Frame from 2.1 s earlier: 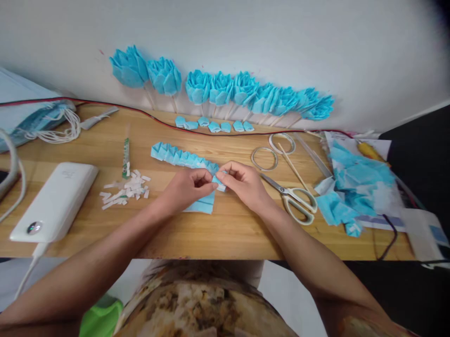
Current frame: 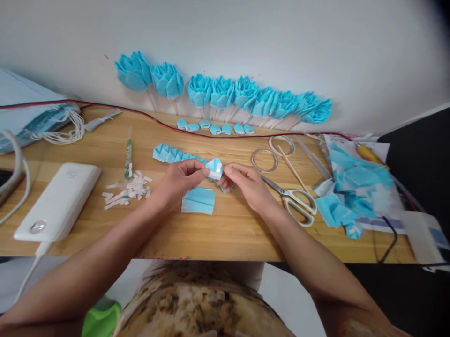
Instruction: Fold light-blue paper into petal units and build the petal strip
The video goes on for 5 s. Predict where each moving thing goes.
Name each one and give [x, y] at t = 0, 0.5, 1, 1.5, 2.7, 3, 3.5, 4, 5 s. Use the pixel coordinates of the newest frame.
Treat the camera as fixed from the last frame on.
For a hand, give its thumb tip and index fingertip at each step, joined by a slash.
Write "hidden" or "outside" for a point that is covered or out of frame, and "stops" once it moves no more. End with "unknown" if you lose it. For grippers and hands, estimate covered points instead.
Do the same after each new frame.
left hand: [212, 172]/[204, 177] [211, 171]/[206, 176] [213, 175]/[209, 182] [214, 174]/[206, 180] [212, 176]/[214, 178] [210, 177]/[213, 180] [210, 175]/[213, 180] [201, 165]/[203, 171] [187, 172]/[192, 163]
right hand: [222, 169]/[220, 182] [219, 172]/[222, 181] [217, 177]/[219, 182] [219, 174]/[221, 182] [219, 177]/[221, 185] [220, 178]/[221, 186] [220, 178]/[221, 186] [223, 174]/[224, 183] [216, 177]/[217, 187]

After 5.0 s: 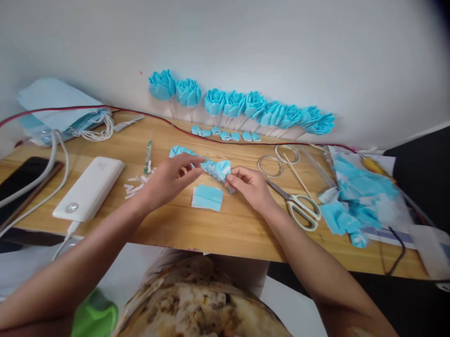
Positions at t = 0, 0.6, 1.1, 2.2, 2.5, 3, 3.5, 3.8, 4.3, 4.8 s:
folded light-blue paper petal: [221, 170] [225, 176] [224, 174] [232, 167] [232, 168] [231, 169] [231, 169] [232, 166] [225, 165] [226, 168]
left hand: [202, 168]/[205, 162] [227, 174]/[221, 179] [224, 166]/[222, 170] [228, 171]/[229, 173] [225, 171]/[227, 175] [223, 171]/[226, 177] [227, 168]/[227, 176] [224, 169]/[226, 172] [229, 168]/[222, 177] [228, 172]/[220, 179]
right hand: [226, 175]/[226, 185] [231, 173]/[230, 184] [230, 175]/[230, 181] [233, 172]/[233, 177] [233, 173]/[231, 179] [233, 174]/[232, 179] [233, 172]/[232, 177] [235, 171]/[234, 175] [233, 171]/[232, 176] [230, 176]/[233, 182]

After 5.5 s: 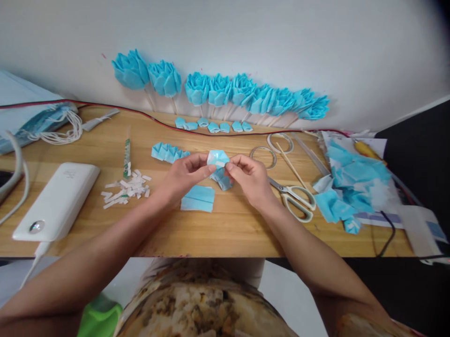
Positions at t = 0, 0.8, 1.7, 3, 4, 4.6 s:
folded light-blue paper petal: [218, 158] [219, 162] [220, 165] [214, 160] [212, 165] [210, 167]
right hand: [225, 165]/[227, 171] [222, 170]/[222, 177] [222, 171]/[222, 179] [222, 166]/[222, 170] [220, 170]/[221, 175] [218, 172]/[219, 177]

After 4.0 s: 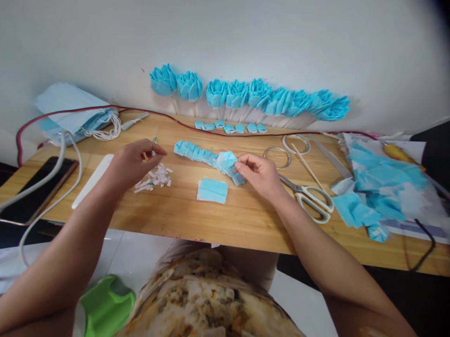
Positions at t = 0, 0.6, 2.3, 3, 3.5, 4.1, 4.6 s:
folded light-blue paper petal: [227, 160] [225, 162] [250, 195] [244, 186] [246, 186] [262, 188] [258, 170]
left hand: [159, 157]/[163, 157] [159, 158]/[164, 145] [226, 178]/[229, 184] [226, 179]/[227, 187] [231, 174]/[236, 179] [228, 175]/[234, 177] [229, 181]/[237, 178]
right hand: [235, 164]/[235, 170] [233, 166]/[234, 172] [256, 189]/[255, 193] [250, 182]/[249, 186] [253, 182]/[253, 186] [267, 181]/[269, 184] [266, 167]/[263, 171]

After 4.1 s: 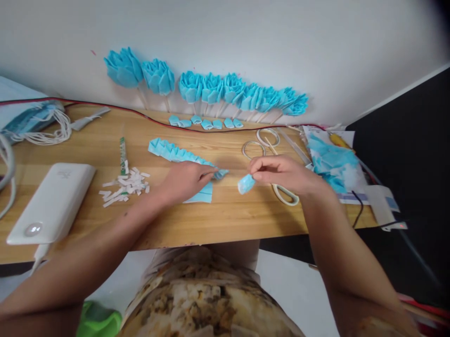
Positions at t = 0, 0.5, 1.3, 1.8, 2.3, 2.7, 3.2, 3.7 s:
folded light-blue paper petal: [246, 183] [240, 166] [229, 155] [213, 164] [139, 125] [148, 137] [161, 142] [161, 142]
left hand: [212, 174]/[217, 174] [213, 179]/[220, 175] [215, 177]/[218, 177] [212, 159]/[211, 164] [128, 119]/[137, 129] [140, 133]/[146, 142] [156, 137]/[160, 144] [157, 133]/[162, 141]
right hand: [250, 176]/[251, 178] [247, 163]/[244, 166] [234, 151]/[236, 156] [217, 158]/[218, 162] [167, 136]/[166, 139] [160, 150]/[167, 152] [168, 147]/[172, 147] [169, 144]/[173, 144]

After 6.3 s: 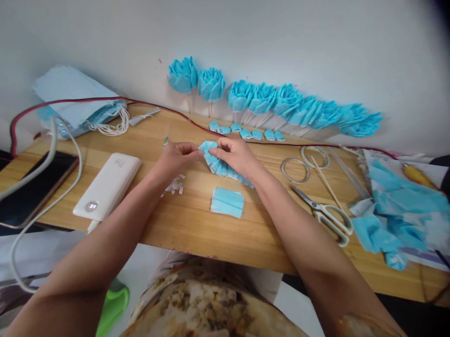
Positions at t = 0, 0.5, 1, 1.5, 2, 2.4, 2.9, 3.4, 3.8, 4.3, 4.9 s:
left hand: [205, 153]/[201, 158] [205, 152]/[202, 157] [204, 150]/[200, 156] [205, 152]/[205, 156] [207, 159]/[205, 157] [207, 156]/[202, 157] [205, 156]/[202, 159] [206, 155]/[201, 157] [204, 153]/[201, 157] [197, 153]/[195, 157] [187, 151]/[190, 141]
right hand: [206, 151]/[219, 156] [210, 148]/[215, 154] [209, 150]/[215, 155] [211, 148]/[219, 154] [211, 149]/[218, 154] [210, 150]/[216, 155] [209, 150]/[217, 155] [215, 144]/[210, 150] [212, 147]/[214, 154] [220, 141]/[211, 139] [268, 154]/[260, 156]

